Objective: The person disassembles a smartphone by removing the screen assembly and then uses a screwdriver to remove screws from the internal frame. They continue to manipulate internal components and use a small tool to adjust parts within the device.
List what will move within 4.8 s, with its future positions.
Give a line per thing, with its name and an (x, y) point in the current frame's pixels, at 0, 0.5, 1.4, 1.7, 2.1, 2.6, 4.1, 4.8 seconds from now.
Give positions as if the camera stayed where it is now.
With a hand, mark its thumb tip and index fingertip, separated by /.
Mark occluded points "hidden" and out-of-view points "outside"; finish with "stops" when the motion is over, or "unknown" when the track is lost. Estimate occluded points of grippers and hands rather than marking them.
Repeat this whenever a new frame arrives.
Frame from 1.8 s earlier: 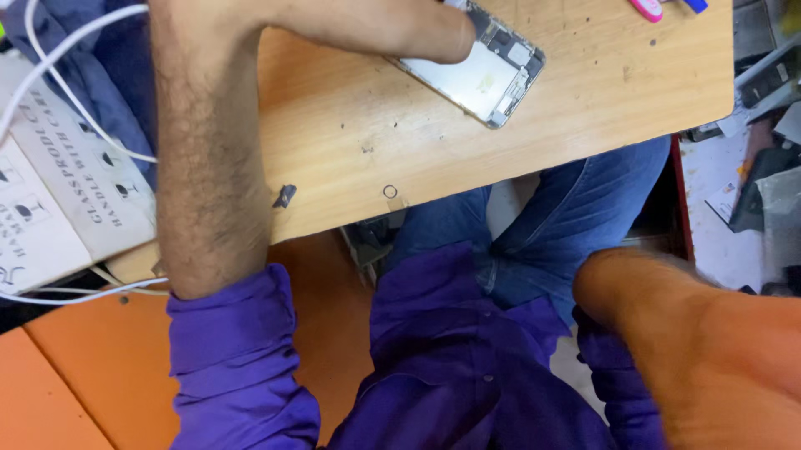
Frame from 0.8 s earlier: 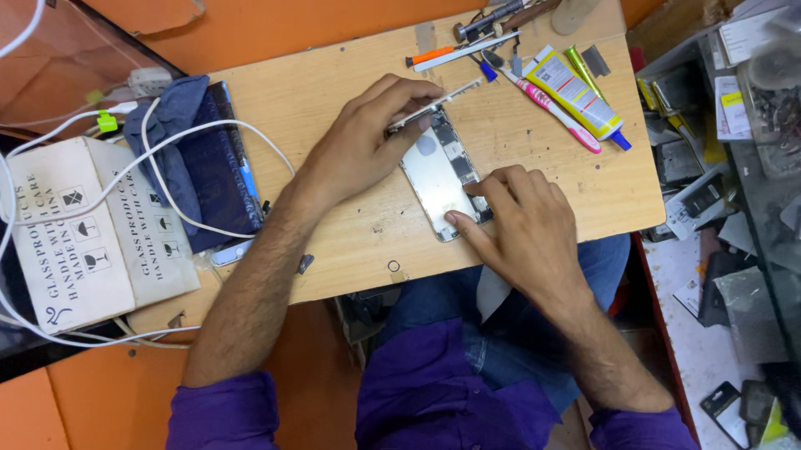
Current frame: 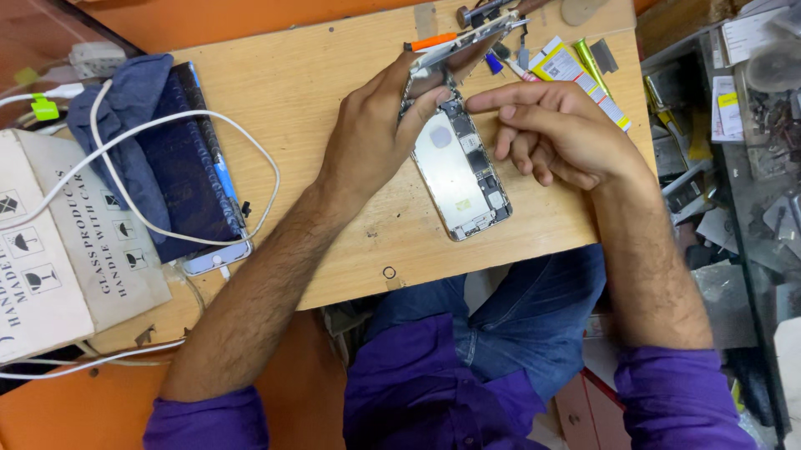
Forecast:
phone screen assembly: (461, 53) (441, 48) (441, 54) (442, 56) (443, 56) (441, 56) (437, 63) (427, 36)
left hand: (445, 98)/(428, 54) (441, 92)/(415, 50) (442, 93)/(424, 59) (444, 96)/(421, 55) (444, 97)/(423, 59) (443, 96)/(424, 62) (441, 101)/(424, 72) (517, 88)/(502, 81)
right hand: (505, 111)/(474, 105) (509, 123)/(470, 109) (507, 137)/(466, 113) (509, 143)/(466, 114) (520, 120)/(467, 108) (519, 129)/(471, 111) (474, 132)/(472, 120) unknown

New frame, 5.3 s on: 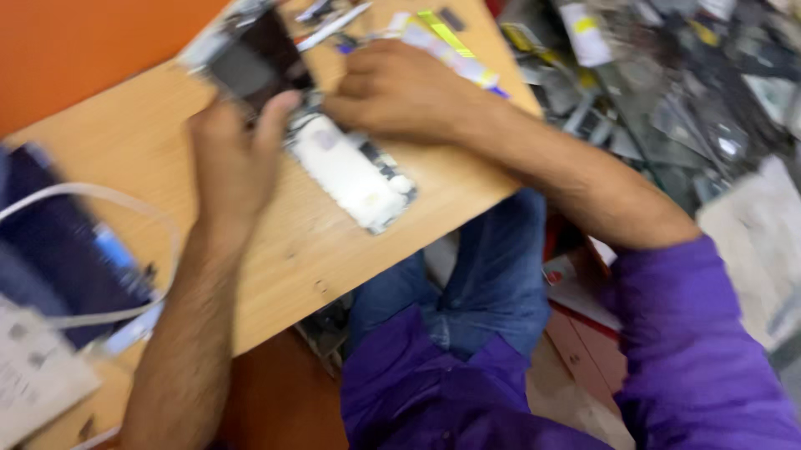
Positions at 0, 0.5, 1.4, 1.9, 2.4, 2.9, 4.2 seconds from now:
phone screen assembly: (248, 58) (183, 100) (167, 124) (165, 127) (166, 128) (167, 128) (167, 147)
left hand: (284, 117)/(269, 115) (273, 115)/(244, 85) (271, 113)/(234, 74) (271, 113)/(225, 68) (273, 114)/(230, 72) (273, 113)/(229, 70) (266, 113)/(238, 98)
right hand: (353, 119)/(343, 107) (332, 124)/(319, 119) (321, 125)/(313, 126) (342, 147)/(306, 131) (348, 131)/(314, 121) (357, 129)/(319, 120) (367, 123)/(333, 108)

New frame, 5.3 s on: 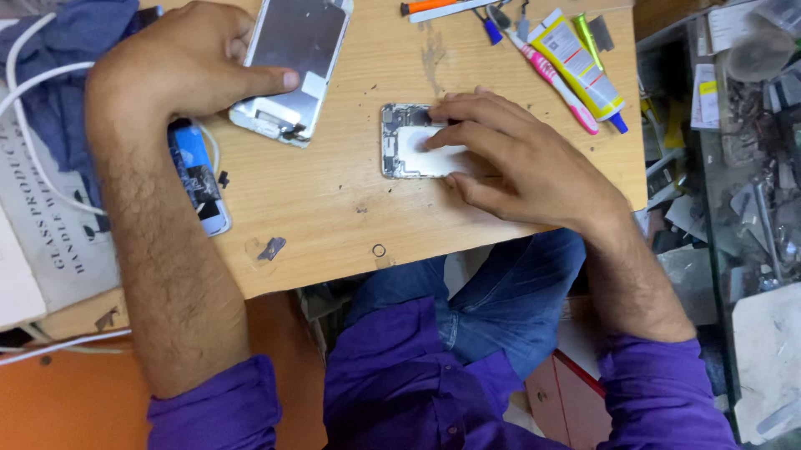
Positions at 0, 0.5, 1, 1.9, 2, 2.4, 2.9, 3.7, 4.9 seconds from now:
opened smartphone body: (448, 143) (464, 134) (464, 134) (464, 134) (464, 134) (464, 134) (464, 134) (464, 134) (463, 124)
phone screen assembly: (294, 63) (316, 52) (318, 33) stops
green metallic screwdriver: (588, 42) (588, 42) (588, 42) (588, 42) (588, 42) (588, 42) (559, 28) (528, 14) (539, 61)
pink toothbrush: (553, 79) (553, 79) (553, 79) (553, 79) (553, 79) (553, 79) (531, 77) (501, 75) (494, 56)
yellow glue tube with blue cap: (576, 67) (576, 67) (576, 67) (576, 67) (576, 67) (576, 67) (552, 51) (521, 47) (523, 44)
left hand: (295, 90)/(279, 59) (294, 16)/outside (392, 52)/(369, 46) (415, 66)/(413, 32) (423, 75)/(424, 33) (425, 71)/(409, 20) (436, 81)/(418, 37) (388, 33)/(381, 28) (418, 182)/(434, 85)
right hand: (464, 178)/(443, 138) outside outside unknown

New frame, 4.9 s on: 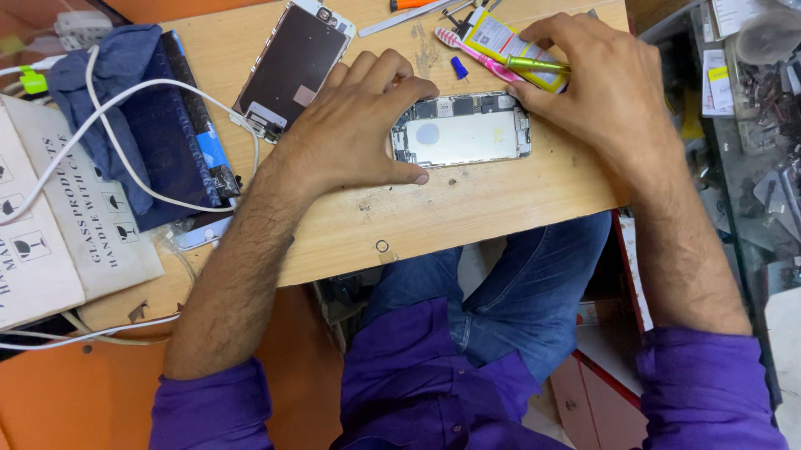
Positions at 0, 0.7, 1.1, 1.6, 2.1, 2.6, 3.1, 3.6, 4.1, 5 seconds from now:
opened smartphone body: (461, 129) (458, 129) (461, 126) (461, 147) (458, 144) stops
green metallic screwdriver: (538, 65) (560, 46) (574, 34) (514, 65) (470, 50) (424, 36) (412, 43) (407, 57) (400, 77) (401, 74)
pink toothbrush: (491, 64) (505, 53) (514, 45) (537, 42) (526, 32) (512, 22) stops
yellow glue tube with blue cap: (516, 50) (514, 33) (514, 23) (519, 20) (508, 11) outside stops
left hand: (421, 185)/(432, 94) (413, 176)/(429, 92) (417, 178)/(432, 93) (411, 190)/(435, 109) (384, 81)/(376, 55) (401, 189)/(378, 94) (403, 181)/(377, 97) (405, 182)/(376, 103) (405, 183)/(377, 108) (409, 191)/(381, 106)

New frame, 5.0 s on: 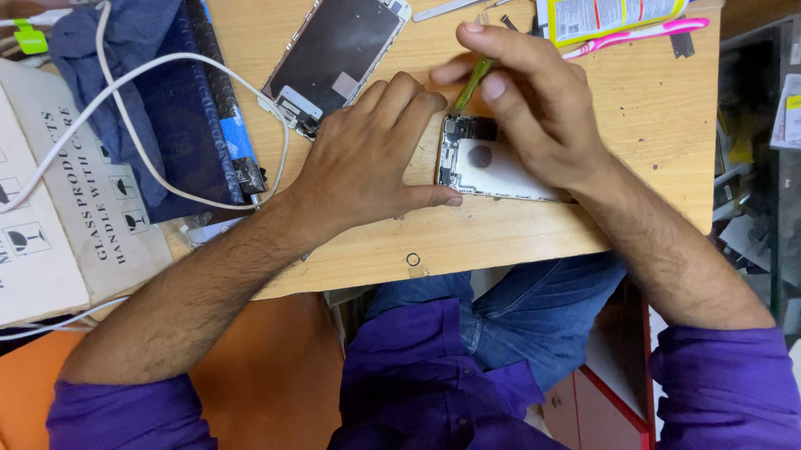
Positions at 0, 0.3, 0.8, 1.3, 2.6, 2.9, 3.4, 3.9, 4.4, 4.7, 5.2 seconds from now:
green metallic screwdriver: (473, 82) (473, 85) (468, 82) (502, 15) (483, 64) (471, 80) (459, 117) (455, 125) (457, 125) (457, 116) (455, 118)
left hand: (452, 208)/(434, 109) (451, 208)/(434, 107) (447, 209)/(427, 110) (451, 148)/(411, 90) (428, 178)/(422, 110) (448, 206)/(428, 112) (445, 202)/(421, 116) stops
right hand: (472, 91)/(466, 51) (467, 99)/(470, 46) (461, 107)/(469, 38) outside (471, 108)/(510, 19) (464, 118)/(489, 35) (457, 133)/(460, 90) (460, 126)/(460, 102) (461, 127)/(460, 89) (468, 125)/(462, 83) (465, 125)/(456, 84)

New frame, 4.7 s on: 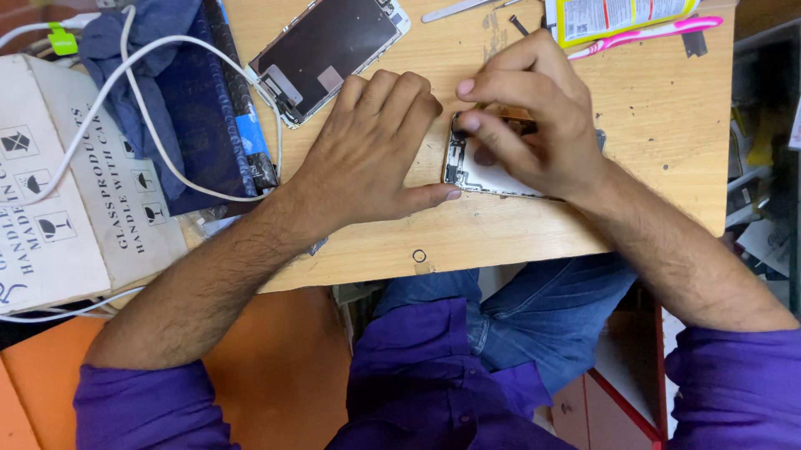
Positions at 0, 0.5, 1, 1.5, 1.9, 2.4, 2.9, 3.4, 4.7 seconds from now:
green metallic screwdriver: (463, 112) (460, 114) (469, 115) (530, 39) (485, 5) (470, 1) (485, 48) (457, 72) (429, 78)
left hand: (451, 200)/(428, 109) (451, 201)/(428, 109) (452, 200)/(429, 107) (449, 200)/(426, 110) (447, 199)/(427, 111) (449, 198)/(426, 109) (446, 196)/(425, 108) (447, 194)/(424, 108) (451, 193)/(423, 86)
right hand: (474, 121)/(467, 80) (470, 121)/(461, 80) (463, 123)/(465, 65) (517, 56)/outside (473, 29)/(482, 5) (462, 28)/outside (492, 114)/(474, 100) (471, 126)/(468, 115) (470, 115)/(444, 108)

